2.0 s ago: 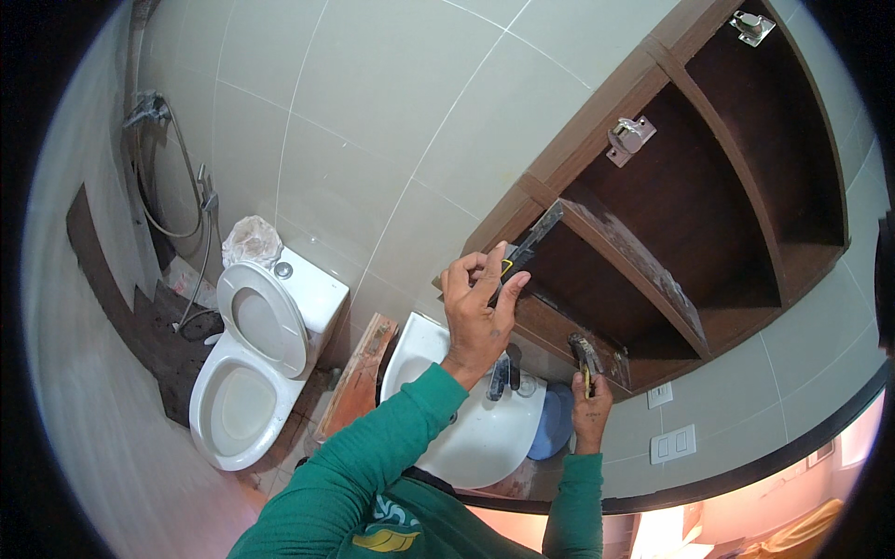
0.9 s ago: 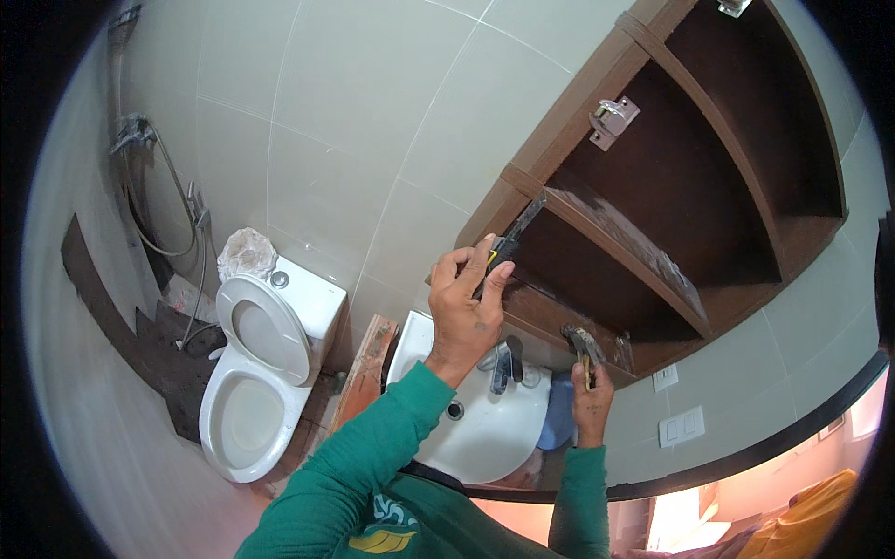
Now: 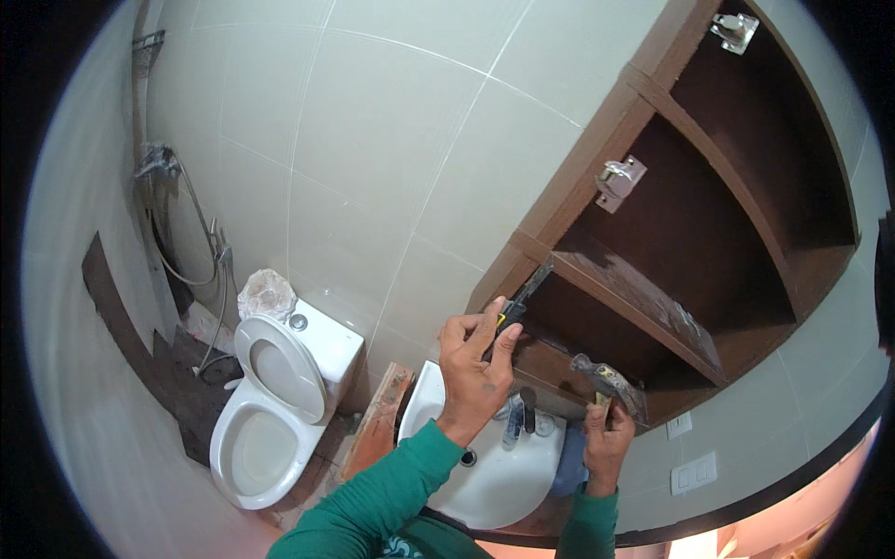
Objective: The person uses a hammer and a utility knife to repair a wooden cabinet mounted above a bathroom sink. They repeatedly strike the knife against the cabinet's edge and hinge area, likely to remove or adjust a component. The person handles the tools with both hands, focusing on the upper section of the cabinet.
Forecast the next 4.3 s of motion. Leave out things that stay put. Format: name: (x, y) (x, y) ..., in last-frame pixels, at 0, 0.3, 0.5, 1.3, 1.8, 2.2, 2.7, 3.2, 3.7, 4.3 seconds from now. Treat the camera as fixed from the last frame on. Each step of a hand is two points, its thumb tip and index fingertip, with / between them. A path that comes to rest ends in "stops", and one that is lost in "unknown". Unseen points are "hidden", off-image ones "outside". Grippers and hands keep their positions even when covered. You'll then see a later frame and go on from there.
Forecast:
claw hammer with yellow and black handle: (604, 395) (613, 387) (609, 368) (571, 358) (574, 350) (569, 355) (571, 357) (569, 355) (571, 356) (589, 361)
right hand: (595, 406)/(590, 406) (600, 395)/(592, 391) (596, 379)/(581, 382) (569, 365)/(571, 368) (572, 357)/(577, 361) (570, 364)/(577, 354) (570, 365)/(576, 355) (569, 365)/(575, 354) (568, 366)/(576, 355) (584, 374)/(593, 362)

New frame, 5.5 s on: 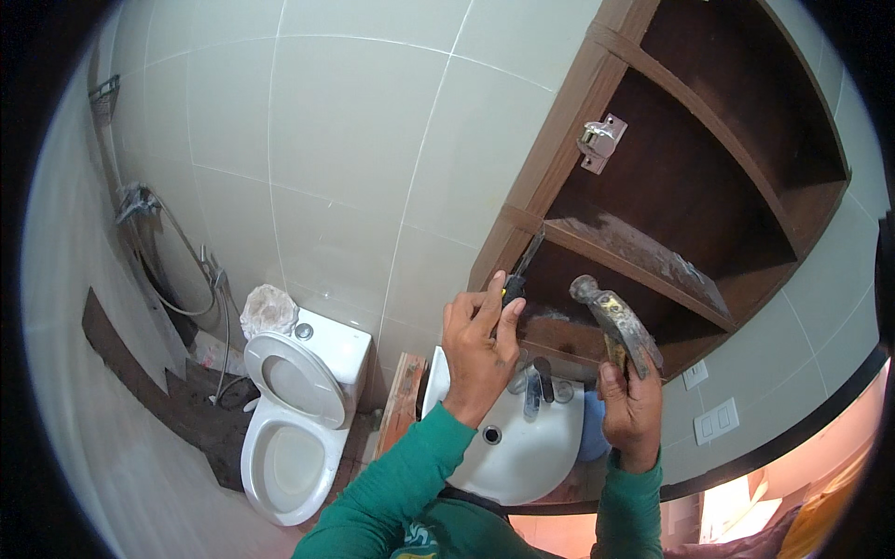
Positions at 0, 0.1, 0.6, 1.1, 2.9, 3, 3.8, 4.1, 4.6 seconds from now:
claw hammer with yellow and black handle: (617, 340) (612, 338) (605, 327) (574, 316) (564, 356) (564, 357) (552, 299) (553, 298) (557, 308)
right hand: (603, 371)/(604, 343) (600, 368)/(600, 339) (593, 360)/(601, 326) (567, 348)/(572, 299) (565, 384)/(574, 335) (565, 384)/(575, 335) (560, 341)/(571, 280) stops

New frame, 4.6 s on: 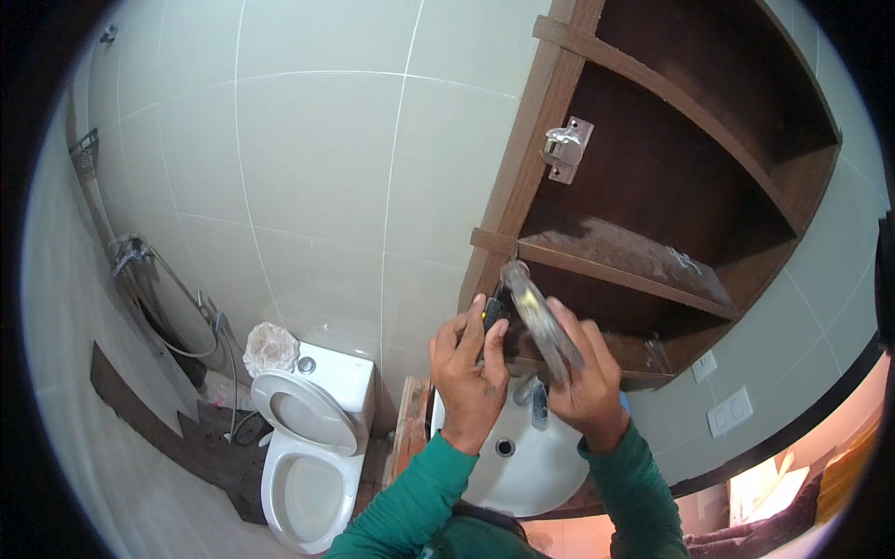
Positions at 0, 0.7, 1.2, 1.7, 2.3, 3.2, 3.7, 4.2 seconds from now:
claw hammer with yellow and black handle: (543, 326) (542, 336) (545, 329) (549, 329) (620, 334) (568, 333) (667, 400) (707, 460)
black and yellow utility knife: (492, 310) (496, 308) (495, 309) (495, 311) (498, 308) (499, 307) (478, 311) (396, 265)
left hand: (490, 330)/(480, 298) (497, 333)/(483, 300) (489, 332)/(481, 295) (493, 331)/(482, 296) (505, 329)/(485, 296) (503, 328)/(484, 296) (478, 331)/(469, 308) (438, 275)/(418, 256)
right hand: (553, 355)/(555, 299) (558, 362)/(560, 302) (557, 357)/(558, 299) (561, 360)/(560, 303) (599, 360)/(606, 334) (564, 348)/(562, 300) (636, 415)/(647, 387) (691, 469)/(691, 449)

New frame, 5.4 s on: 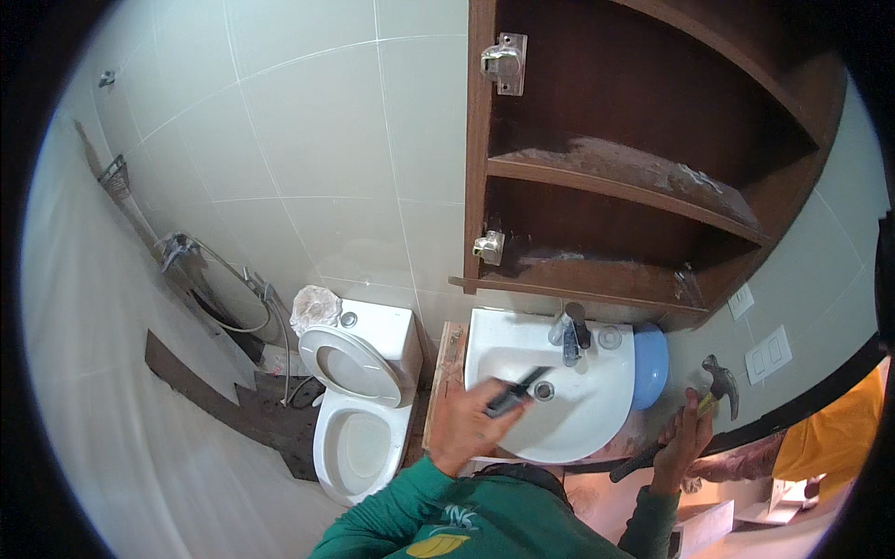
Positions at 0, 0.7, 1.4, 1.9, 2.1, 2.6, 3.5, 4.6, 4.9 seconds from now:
claw hammer with yellow and black handle: (706, 401) (689, 524) (705, 509) (687, 488) (686, 492) (669, 475) (700, 398) stops
black and yellow utility knife: (509, 397) (566, 482) (568, 477) (577, 475) (575, 475) (657, 412) (727, 272) stops
left hand: (521, 405)/(515, 395) (561, 492)/(561, 480) (562, 490)/(555, 479) (575, 485)/(567, 476) (581, 484)/(570, 477) (664, 424)/(656, 407) (736, 290)/(723, 267) stops
right hand: (697, 401)/(687, 396) (683, 513)/(678, 507) (696, 506)/(696, 501) (684, 494)/(685, 485) (680, 501)/(682, 492) (660, 487)/(660, 473) (700, 415)/(695, 400) (706, 402)/(696, 412) (700, 404)/(692, 396)

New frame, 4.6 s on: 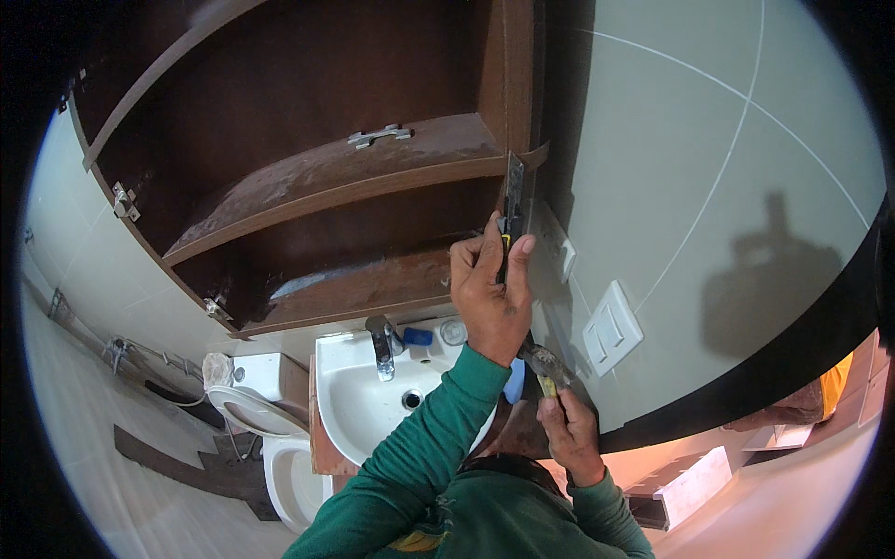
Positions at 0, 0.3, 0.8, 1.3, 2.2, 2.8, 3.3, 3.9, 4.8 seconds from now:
claw hammer with yellow and black handle: (547, 382) (545, 384) (546, 380) (545, 380) (547, 380) (550, 372) (552, 369) (550, 368) (560, 362)
left hand: (529, 242)/(498, 216) (528, 242)/(497, 218) (526, 240)/(498, 218) (528, 242)/(498, 221) (525, 239)/(501, 224) (527, 240)/(508, 228) (525, 240)/(511, 245) (525, 242)/(508, 236) (526, 241)/(505, 227)
right hand: (547, 399)/(547, 409) (545, 401)/(540, 389) (546, 398)/(539, 400) (547, 398)/(541, 404) (547, 398)/(541, 401) (548, 393)/(544, 402) (549, 390)/(544, 395) (546, 390)/(541, 377) (552, 385)/(550, 357)

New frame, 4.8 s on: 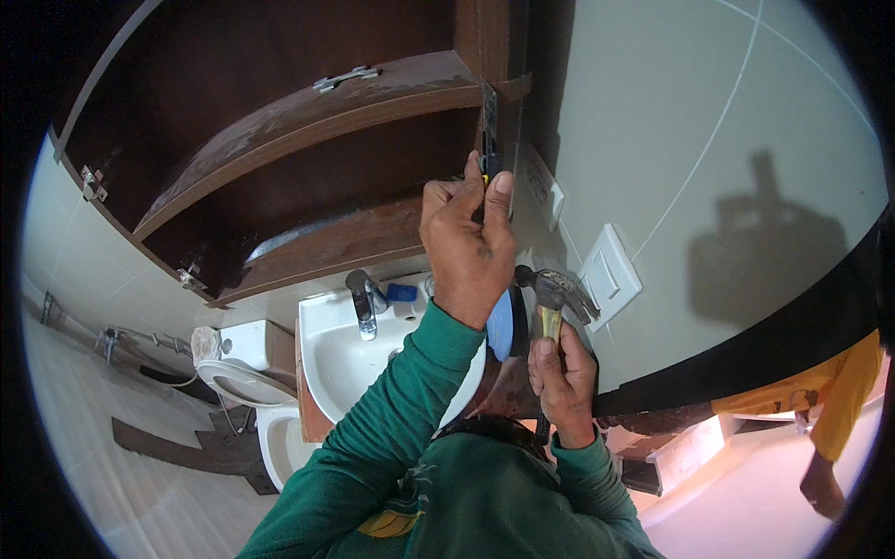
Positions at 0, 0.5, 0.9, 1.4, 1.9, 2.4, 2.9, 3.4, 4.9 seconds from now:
claw hammer with yellow and black handle: (551, 316) (566, 300) (546, 191) (537, 177) (539, 169) (534, 171) (533, 170) (538, 171) (581, 93)
black and yellow utility knife: (489, 161) (490, 161) (488, 159) (490, 163) (496, 160) (496, 160) (493, 161) (494, 159) (448, 228)
left hand: (511, 182)/(488, 169) (510, 180)/(497, 178) (504, 181)/(491, 176) (499, 181)/(496, 187) (502, 183)/(498, 192) (505, 184)/(496, 179) (505, 185)/(496, 177) (507, 182)/(495, 170) (459, 250)/(441, 214)
right hand: (543, 341)/(541, 310) (556, 327)/(544, 310) (525, 229)/(541, 190) (517, 209)/(533, 170) (529, 205)/(535, 185) (521, 209)/(536, 169) (523, 212)/(539, 179) (524, 212)/(537, 183) (532, 97)/(538, 86)

